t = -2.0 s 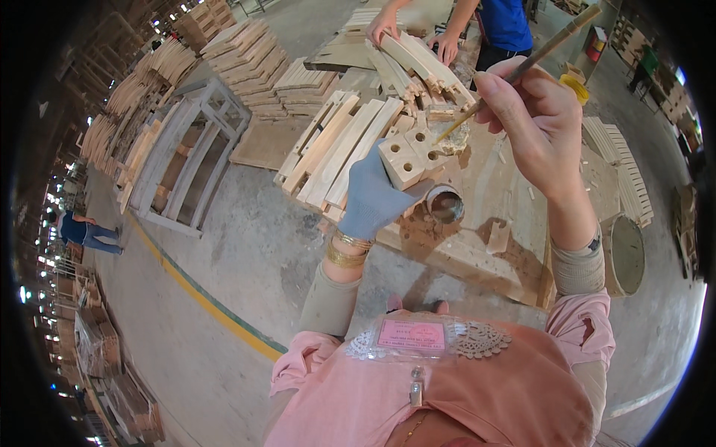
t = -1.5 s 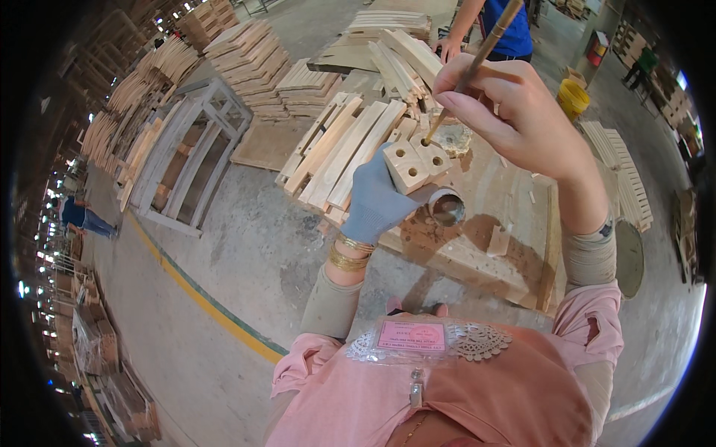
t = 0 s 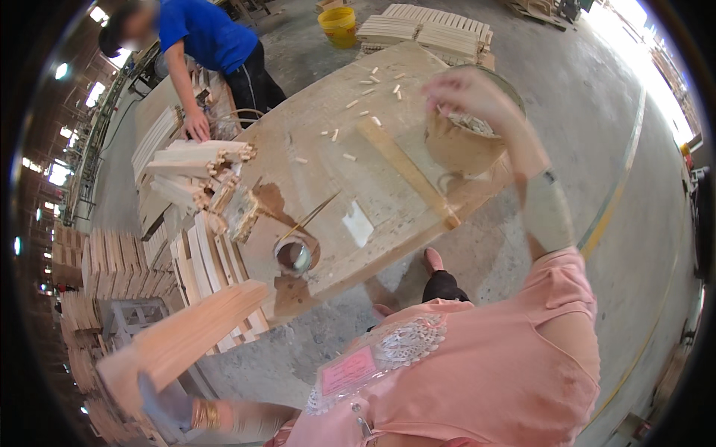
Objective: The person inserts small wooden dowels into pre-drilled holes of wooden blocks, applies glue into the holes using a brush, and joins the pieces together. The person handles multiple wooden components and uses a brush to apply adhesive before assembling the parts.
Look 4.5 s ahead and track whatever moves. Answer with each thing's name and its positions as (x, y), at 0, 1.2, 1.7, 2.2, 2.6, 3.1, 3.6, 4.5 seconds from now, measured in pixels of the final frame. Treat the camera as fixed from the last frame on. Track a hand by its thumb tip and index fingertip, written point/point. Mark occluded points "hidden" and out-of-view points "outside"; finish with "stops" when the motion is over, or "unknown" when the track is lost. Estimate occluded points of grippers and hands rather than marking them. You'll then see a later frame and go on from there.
pair of drilled wooden rails: (185, 333) (339, 113) (364, 125) (358, 132) (348, 131) (359, 128) (361, 125) (351, 135)
small wooden dowel: hidden (457, 78) (344, 68) (323, 84) (310, 95) (340, 92) (343, 85) (313, 93)
small wooden dowel: hidden hidden hidden hidden hidden hidden (365, 76) (330, 109)
left hand: (147, 376)/(131, 371) (357, 114)/(321, 97) (385, 123)/(348, 104) (377, 130)/(348, 110) (363, 132)/(334, 114) (377, 135)/(348, 110) (380, 126)/(345, 105) (366, 136)/(338, 115)
right hand: (429, 99)/(424, 99) (455, 80)/(453, 75) (345, 59)/(341, 55) (351, 75)/(335, 70) (449, 101)/(449, 102) (458, 120)/(453, 117) (368, 66)/(361, 61) (456, 106)/(460, 106)

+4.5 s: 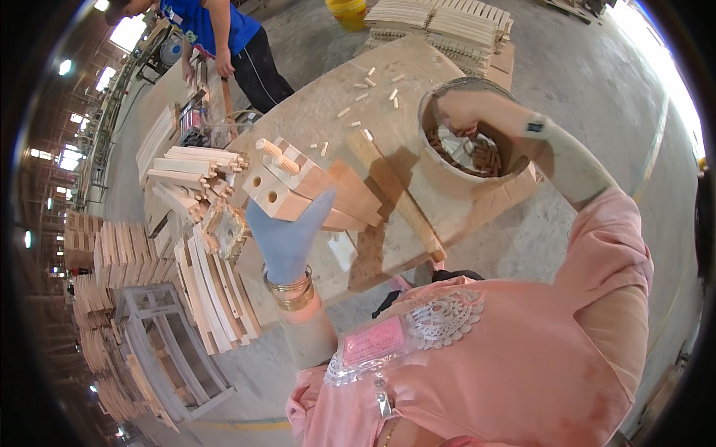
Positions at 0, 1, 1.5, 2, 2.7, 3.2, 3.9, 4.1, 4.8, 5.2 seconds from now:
pair of drilled wooden rails: (311, 194) (312, 185) (319, 191) (315, 192) (325, 190) (319, 179) (315, 176) (317, 176) (320, 171) (325, 170)
small wooden dowel: (267, 149) (286, 128) hidden hidden hidden (298, 133) (291, 119) (293, 116) (296, 107) (297, 102)
small wooden dowel: (288, 165) (306, 139) hidden hidden hidden (320, 144) (312, 127) (314, 123) (314, 119) (317, 110)
small wooden dowel: hidden (289, 67) (247, 175) (244, 162) (260, 160) (269, 159) (267, 140) (270, 137) hidden hidden
small wooden dowel: hidden hidden hidden hidden hidden hidden (413, 74) (283, 98) (293, 124) (297, 132)
left hand: (327, 195)/(298, 170) (329, 185)/(298, 156) (331, 189)/(301, 158) (335, 183)/(301, 155) (335, 182)/(302, 157) (341, 186)/(311, 159) (332, 176)/(297, 150) (335, 176)/(299, 149) (336, 174)/(295, 142) (340, 167)/(310, 138)
right hand: (455, 125)/(460, 124) (305, 59)/(291, 40) (243, 163)/(236, 163) (248, 166)/(240, 167) (254, 145)/(225, 122) (444, 134)/(445, 135) (415, 77)/(407, 71) (289, 91)/(274, 74) (275, 161)/(248, 141) (409, 210)/(412, 186)

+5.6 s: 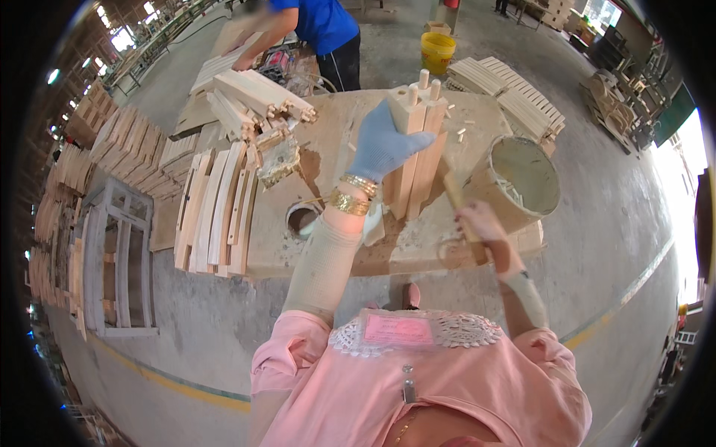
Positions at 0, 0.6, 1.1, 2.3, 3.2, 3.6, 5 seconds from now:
pair of drilled wooden rails: (416, 148) (414, 151) (376, 162) (420, 146) (425, 149) (423, 148) (395, 147)
flat wooden striking stick: (462, 212) (499, 114) (495, 144) (453, 198) (453, 198) (453, 198) (447, 183)
small wooden dowel: (424, 79) (427, 82) hidden (426, 98) hidden hidden (396, 95)
small wooden dowel: (435, 89) (439, 92) hidden (435, 114) (446, 130) (448, 118) (407, 109)
small wooden dowel: hidden hidden hidden (411, 92) (414, 104) (410, 100) (370, 96)
small wooden dowel: (413, 94) hidden hidden (411, 120) (427, 127) (429, 120) (381, 115)
left hand: (434, 134)/(418, 107) (434, 139)/(419, 106) (383, 158)/(358, 116) (433, 153)/(415, 116) (438, 156)/(418, 127) (435, 155)/(418, 122) (409, 149)/(400, 119)
right hand: (457, 215)/(458, 208) (558, 167)/(546, 102) (496, 185)/(502, 137) (425, 73)/(415, 69) (427, 95)/(422, 88) (423, 96)/(420, 88) (449, 209)/(457, 203)

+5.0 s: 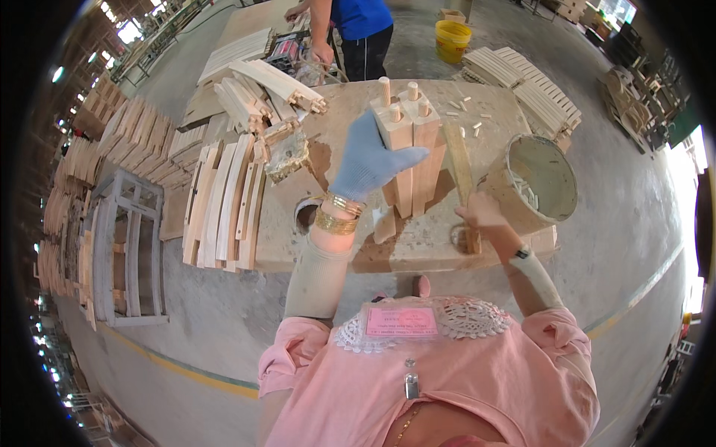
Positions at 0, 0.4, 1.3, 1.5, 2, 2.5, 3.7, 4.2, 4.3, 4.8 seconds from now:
pair of drilled wooden rails: (411, 148) (421, 145) (420, 152) (417, 151) (388, 151) (419, 148) (448, 133) (446, 127) stops
flat wooden striking stick: (462, 181) (463, 183) (450, 56) (450, 88) (480, 130) (453, 225) stops
small wooden dowel: (413, 92) (423, 88) (435, 93) hidden hidden hidden hidden hidden hidden hidden
small wooden dowel: (424, 107) (433, 105) (445, 108) hidden hidden hidden hidden hidden hidden hidden
small wooden dowel: (385, 92) (395, 87) (407, 94) hidden hidden hidden hidden hidden hidden hidden
small wooden dowel: (396, 113) (404, 107) (418, 112) hidden hidden hidden hidden hidden hidden hidden
left hand: (425, 150)/(416, 117) (435, 147)/(427, 113) (437, 153)/(424, 118) (435, 151)/(423, 116) (388, 142)/(369, 112) (273, 127)/(276, 116) (346, 345)/(349, 350) (345, 339)/(346, 344) stops
right hand: (463, 208)/(471, 202) (463, 205)/(472, 182) (562, 135)/(530, 53) (551, 144)/(510, 75) (492, 181)/(501, 134) (487, 199)/(521, 140) (454, 168)/(453, 94) (444, 154)/(445, 86) (445, 155)/(448, 81) (450, 158)/(453, 80)

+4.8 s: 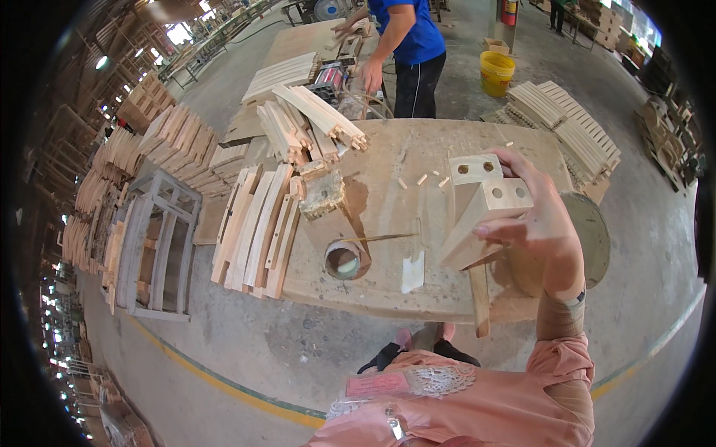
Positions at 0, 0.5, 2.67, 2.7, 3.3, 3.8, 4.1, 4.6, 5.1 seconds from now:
pair of drilled wooden rails: (481, 203) (483, 209) (226, 303) (227, 297) (227, 280) (226, 277) (226, 270) stops
thin glue brush: (376, 238) (376, 238) (354, 242) (350, 246) (367, 242) (223, 186) (150, 239) (145, 256) (283, 187)
left hand: (359, 373)/(359, 375) (358, 376)/(357, 378) (213, 295)/(186, 278) (222, 287)/(191, 273) (241, 268)/(200, 255) (250, 272)/(207, 258) (251, 270)/(212, 255) (258, 264)/(209, 248) (254, 268)/(212, 254)
right hand: (479, 240)/(492, 151) (479, 225)/(493, 154) (351, 235)/(358, 239) (343, 248)/(353, 249) (353, 254)/(358, 257) (198, 184)/(209, 185) (145, 267)/(156, 251) (146, 284)/(156, 260) (265, 201)/(282, 201)

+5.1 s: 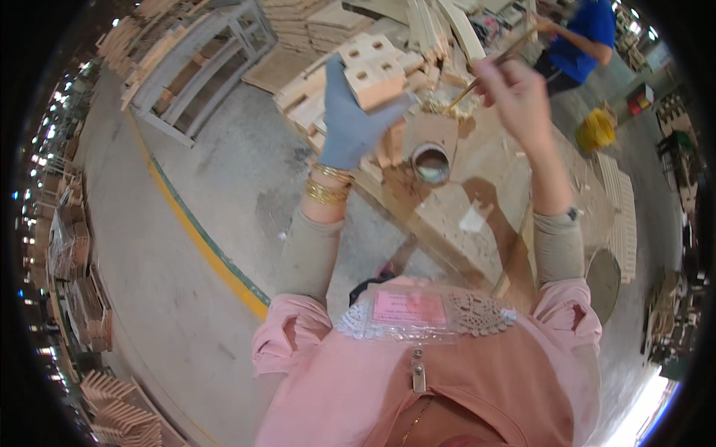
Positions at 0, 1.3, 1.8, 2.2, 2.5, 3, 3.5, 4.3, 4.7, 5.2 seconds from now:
pair of drilled wooden rails: (377, 84) (398, 87) (411, 83) (408, 82) (410, 80) (410, 82) (414, 104) (421, 162) (446, 214) (379, 83)
thin glue brush: (490, 68) (538, 89) (504, 6) (451, 6) (446, 3) outside (500, 2) (517, 139) (463, 168) (516, 189)
left hand: (414, 103)/(368, 61) (431, 107)/(390, 59) (445, 108)/(394, 56) (444, 110)/(394, 55) (444, 108)/(397, 54) (441, 111)/(401, 61) (444, 131)/(407, 79) (446, 185)/(427, 128) (458, 219)/(451, 176) (376, 70)/(341, 31)
right hand: (477, 64)/(477, 76) (547, 79)/(532, 84) (486, 2)/(476, 16) (414, 27)/(427, 22) (409, 20)/(429, 21) outside (469, 23)/(471, 24) (517, 139)/(509, 142) (467, 163)/(459, 165) (571, 230)/(560, 227)

